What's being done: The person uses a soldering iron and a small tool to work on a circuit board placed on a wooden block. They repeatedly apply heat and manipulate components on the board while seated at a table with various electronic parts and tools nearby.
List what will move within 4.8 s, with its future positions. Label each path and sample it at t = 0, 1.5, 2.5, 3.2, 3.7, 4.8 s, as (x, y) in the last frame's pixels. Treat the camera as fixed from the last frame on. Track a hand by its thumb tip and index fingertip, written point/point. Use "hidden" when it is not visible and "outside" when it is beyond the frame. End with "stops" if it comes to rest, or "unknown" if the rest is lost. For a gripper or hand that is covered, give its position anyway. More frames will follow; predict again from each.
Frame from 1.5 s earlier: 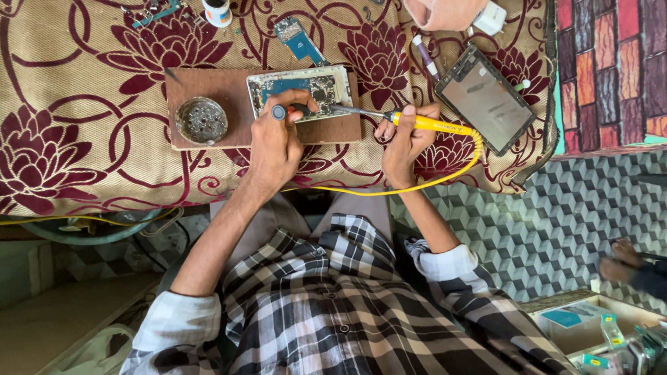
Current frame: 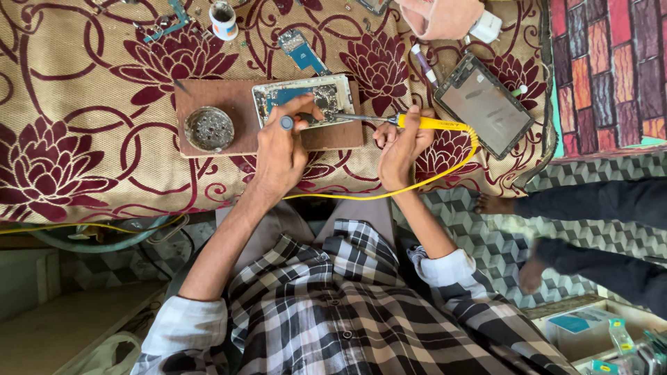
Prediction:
yellow soldering iron: (413, 122) (404, 125) (405, 140) stops
small blue-capped screwdriver: (288, 122) (296, 123) (299, 125) stops
left hand: (290, 132)/(309, 97) (291, 132)/(312, 112) (296, 127)/(312, 114) stops
right hand: (417, 107)/(411, 120) (404, 112)/(404, 123) (409, 128)/(407, 135) (403, 125)/(401, 132) stops

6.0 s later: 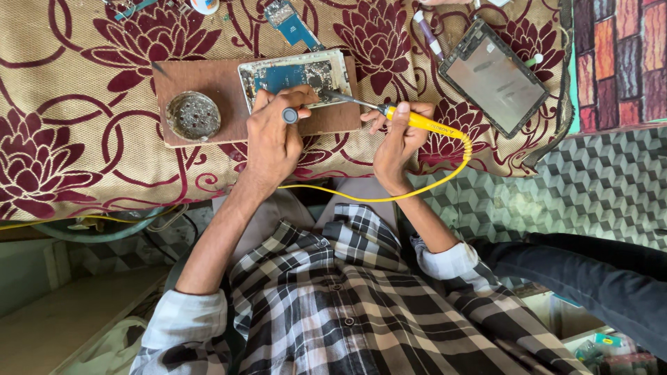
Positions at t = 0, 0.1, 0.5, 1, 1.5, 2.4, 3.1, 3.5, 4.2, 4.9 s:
yellow soldering iron: (404, 117) (404, 116) (406, 120) (406, 122) (407, 120) (404, 120) (365, 36) (383, 28) (393, 55) (397, 60)
small blue-capped screwdriver: (291, 115) (291, 115) (292, 116) (290, 116) (289, 114) (277, 105) stops
left hand: (290, 115)/(306, 103) (290, 115)/(306, 104) (289, 115)/(306, 104) (291, 116)/(310, 103) (291, 114)/(306, 108) (282, 108)/(297, 104) (285, 105)/(297, 95) (285, 104)/(297, 95) stops
right hand: (402, 106)/(399, 110) (402, 106)/(399, 111) (405, 108)/(402, 113) (409, 111)/(406, 116) (408, 110)/(404, 116) (401, 110)/(394, 112) (340, 32)/(360, 55) (364, 31)/(370, 34) (372, 45)/(378, 69) (378, 48)/(385, 76)

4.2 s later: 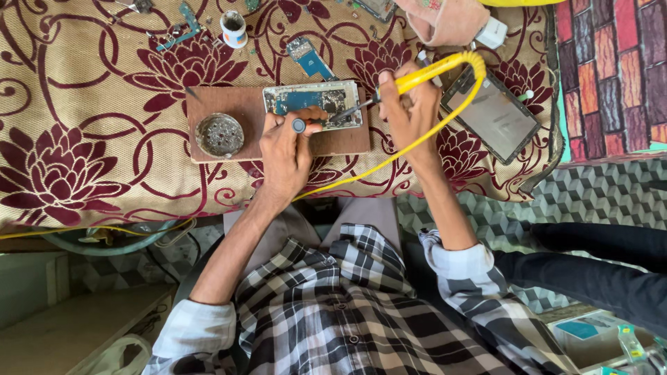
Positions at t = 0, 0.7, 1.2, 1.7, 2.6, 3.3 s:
yellow soldering iron: (401, 84) (405, 88) (410, 92) (420, 112) (416, 138) (402, 146)
right hand: (383, 75)/(388, 96) (388, 78)/(394, 102) (399, 79)/(403, 105) (424, 100)/(420, 110) (418, 128)/(411, 133) (387, 130)/(397, 136)

